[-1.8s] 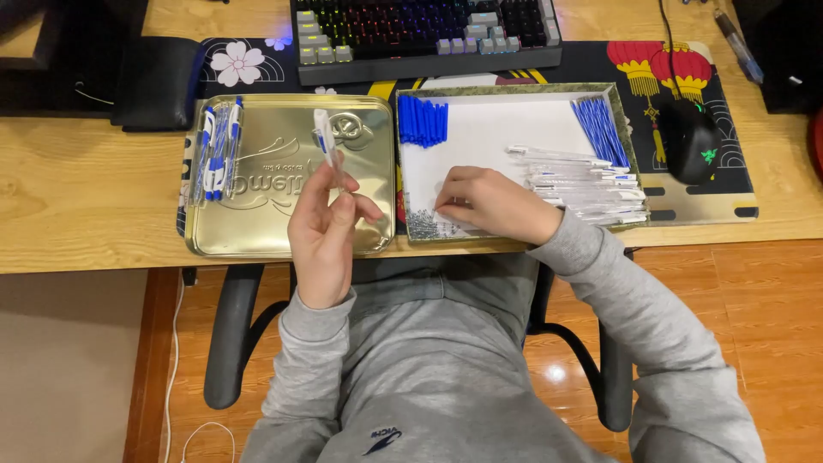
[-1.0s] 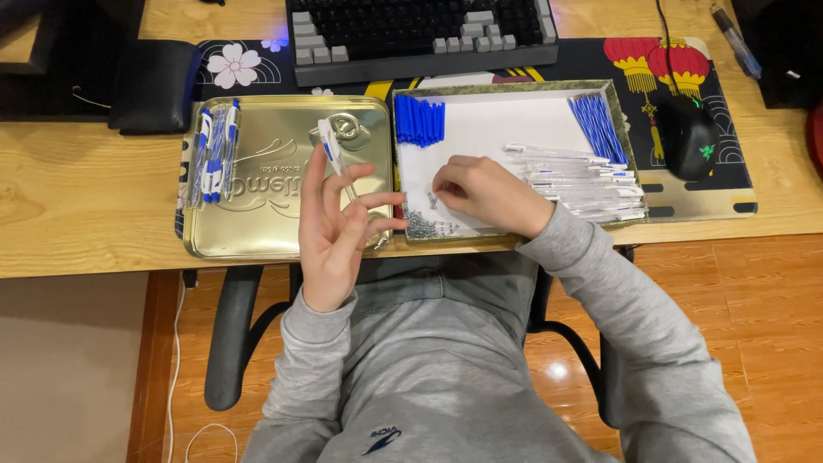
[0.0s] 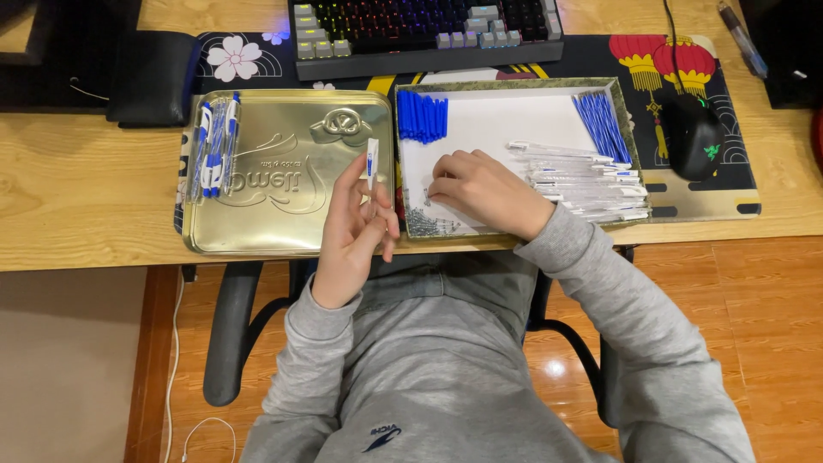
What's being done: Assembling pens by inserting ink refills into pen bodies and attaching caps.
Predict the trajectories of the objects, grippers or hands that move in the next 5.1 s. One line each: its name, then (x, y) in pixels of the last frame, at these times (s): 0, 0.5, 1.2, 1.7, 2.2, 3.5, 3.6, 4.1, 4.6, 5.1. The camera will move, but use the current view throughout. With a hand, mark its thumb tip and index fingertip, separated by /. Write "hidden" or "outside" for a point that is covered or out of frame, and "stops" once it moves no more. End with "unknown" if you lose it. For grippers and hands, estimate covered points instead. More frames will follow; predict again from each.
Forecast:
clear pen barrel with white clip: (372, 174) (369, 200) (401, 214) (390, 221) (376, 240) (336, 225) (337, 224) (344, 223) (361, 220) (372, 235)
small metal spring: (428, 199) (428, 195) (422, 206) (433, 232) (418, 206) (396, 208) (398, 209) (403, 208) (418, 201) hidden
left hand: (381, 221)/(366, 154) (391, 220)/(400, 206) (424, 213)/(412, 213) (435, 231)/(423, 224) (419, 216)/(422, 209) (387, 200)/(392, 197) (389, 199)/(394, 196) (392, 202)/(398, 197) (408, 207)/(415, 198) (421, 217)/(425, 202)
right hand: (434, 196)/(433, 191) (434, 192)/(436, 191) (427, 203)/(423, 207) (436, 229)/(436, 234) (432, 211)/(425, 208) (439, 199)/(440, 194) (438, 199)/(437, 193) (427, 204)/(423, 201) (426, 197)/(422, 197) (431, 215)/(413, 212)

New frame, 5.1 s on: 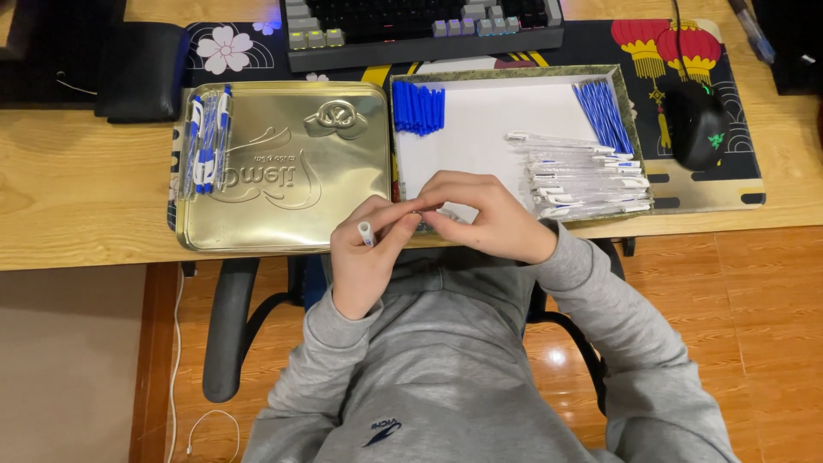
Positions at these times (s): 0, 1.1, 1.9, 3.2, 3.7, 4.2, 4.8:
clear pen barrel with white clip: (366, 234) hidden (445, 244) (453, 244) (419, 235) (423, 235) (440, 241)
thin blue ink refill: hidden hidden hidden (580, 91) (499, 208) (507, 220) (505, 231)
left hand: (416, 214)/(421, 199) (432, 230)/(457, 212) (462, 248)/(474, 229) (465, 250)/(480, 229) (442, 230)/(450, 222) (443, 229)/(447, 222) (459, 235)/(461, 227)
right hand: (427, 213)/(408, 210) (466, 224)/(463, 229) (546, 123)/(558, 126) (582, 112)/(590, 110) (517, 212)/(506, 205) (517, 217)/(508, 216) (518, 233)/(502, 227)

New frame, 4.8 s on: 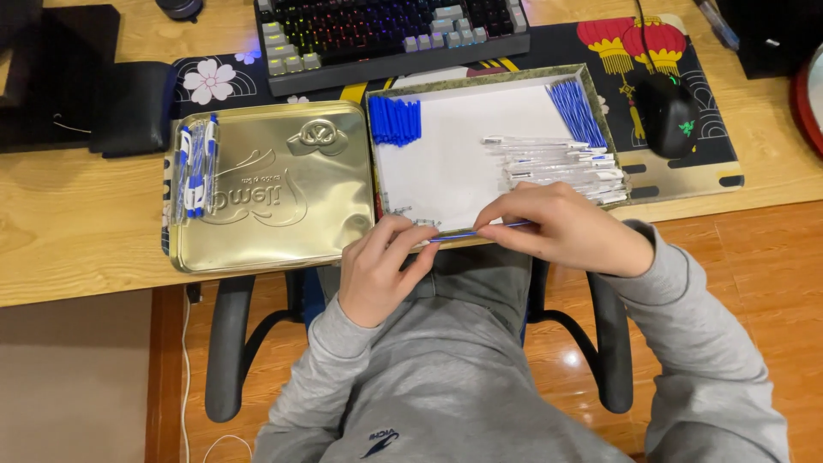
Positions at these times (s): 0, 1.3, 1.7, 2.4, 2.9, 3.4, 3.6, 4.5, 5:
clear pen barrel with white clip: (417, 246) (425, 247) (424, 247) (422, 246) (421, 247) (397, 250) (403, 246) (365, 226) (371, 227)
thin blue ink refill: (477, 231) hidden hidden hidden hidden (441, 245) (445, 239) hidden hidden
left hand: (434, 239)/(435, 230) (440, 244)/(445, 235) (438, 246)/(445, 236) (436, 246)/(439, 234) (437, 246)/(439, 237) (411, 243)/(418, 240) (419, 243)/(418, 244) (381, 223)/(384, 207) (384, 223)/(387, 210)

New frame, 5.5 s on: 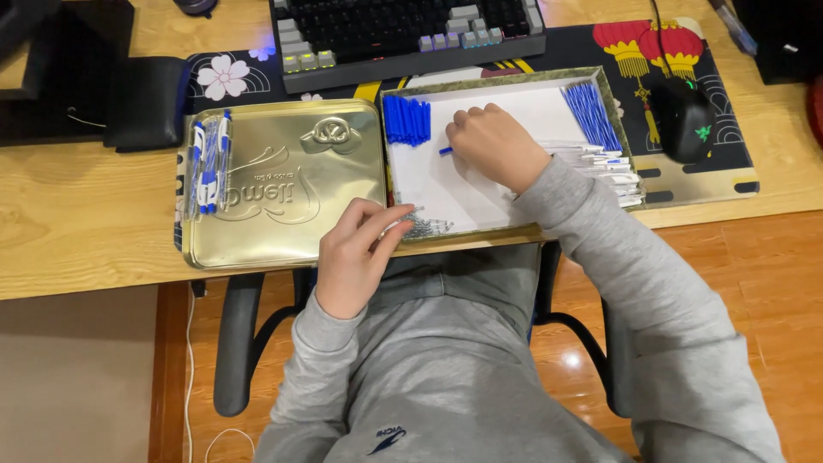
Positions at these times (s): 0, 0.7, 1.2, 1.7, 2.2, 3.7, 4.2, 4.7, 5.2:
clear pen barrel with white clip: (392, 229) (432, 259) (435, 266) (432, 271) (425, 269) (398, 265) (405, 257) (394, 256) (391, 256)
blue plastic pen cap: (449, 150) (495, 226) (478, 243) (473, 258) (468, 254) (390, 254) (370, 236) (353, 220) (349, 217)
left hand: (405, 223)/(411, 207) (446, 259)/(459, 239) (459, 263)/(469, 253) (459, 266)/(468, 257) (456, 262)/(464, 249) (385, 243)/(415, 277) (378, 215)/(381, 257) (344, 206)/(365, 255) (338, 204)/(360, 252)
right hand: (468, 143)/(462, 141) (493, 227)/(485, 199) (482, 243)/(494, 224) (474, 260)/(485, 247) (479, 257)/(487, 246) (664, 110)/(718, 64) (676, 114)/(710, 82) (678, 115)/(716, 79) (678, 116)/(716, 80)

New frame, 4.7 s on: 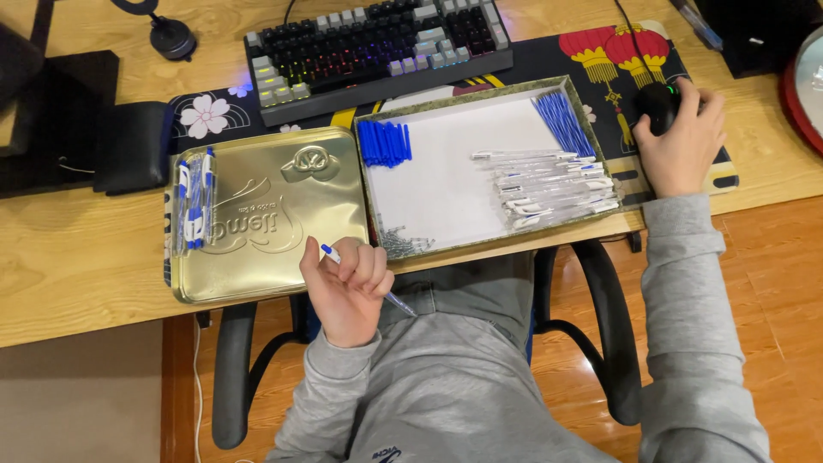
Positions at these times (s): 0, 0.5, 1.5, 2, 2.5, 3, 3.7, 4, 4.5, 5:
clear pen barrel with white clip: (370, 282) (368, 282) (373, 286) (374, 289) (372, 289) (371, 290) (363, 283) (368, 284) (356, 271) (373, 215)
blue plastic pen cap: (327, 250) (323, 247) hidden hidden hidden hidden (319, 247) (323, 248) (301, 241) (255, 242)
left hand: (317, 237)/(341, 283) (311, 235)/(337, 279) (334, 241)/(338, 280) (335, 244)/(340, 278) (333, 240)/(338, 274) (332, 242)/(338, 274) (313, 241)/(331, 274) (319, 240)/(333, 274) (308, 242)/(325, 264) (348, 228)/(355, 217)

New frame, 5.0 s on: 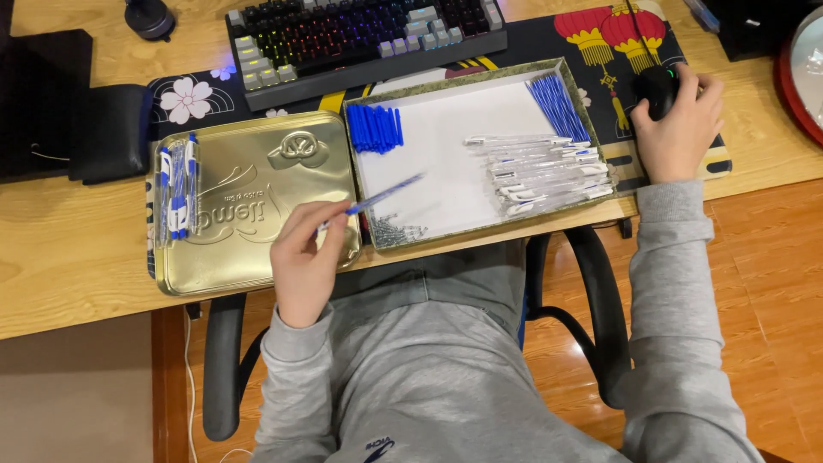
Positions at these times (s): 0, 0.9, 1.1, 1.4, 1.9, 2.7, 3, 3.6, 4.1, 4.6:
clear pen barrel with white clip: (366, 203) (189, 208) (220, 198) (251, 197) (263, 196) (189, 190) (188, 190) (192, 189) (186, 188) (181, 192)
blue plastic pen cap: (244, 232) (168, 234) hidden hidden hidden hidden hidden hidden hidden hidden
black computer mouse: (660, 102) (656, 105) (633, 107) (637, 105) (637, 107) (639, 106) (644, 104) (639, 110) stops
clear pen barrel with white clip: hidden hidden hidden hidden hidden hidden hidden hidden (516, 140) (512, 112)
left hand: (341, 217)/(348, 205) (185, 213)/(181, 209) (210, 220)/(204, 207) (230, 228)/(232, 210) (241, 223)/(244, 210) (214, 213)/(204, 212) (215, 213)/(202, 209) (224, 211)/(210, 211) (228, 209)/(200, 191) (276, 208)/(261, 182)
right hand: (646, 104)/(677, 69) (648, 105)/(676, 72) (625, 111)/(649, 70) (630, 104)/(645, 72) (628, 106)/(642, 76) (631, 102)/(658, 63) (639, 94)/(667, 62) (559, 125)/(548, 118) (511, 148)/(509, 143) (507, 123)/(507, 112)

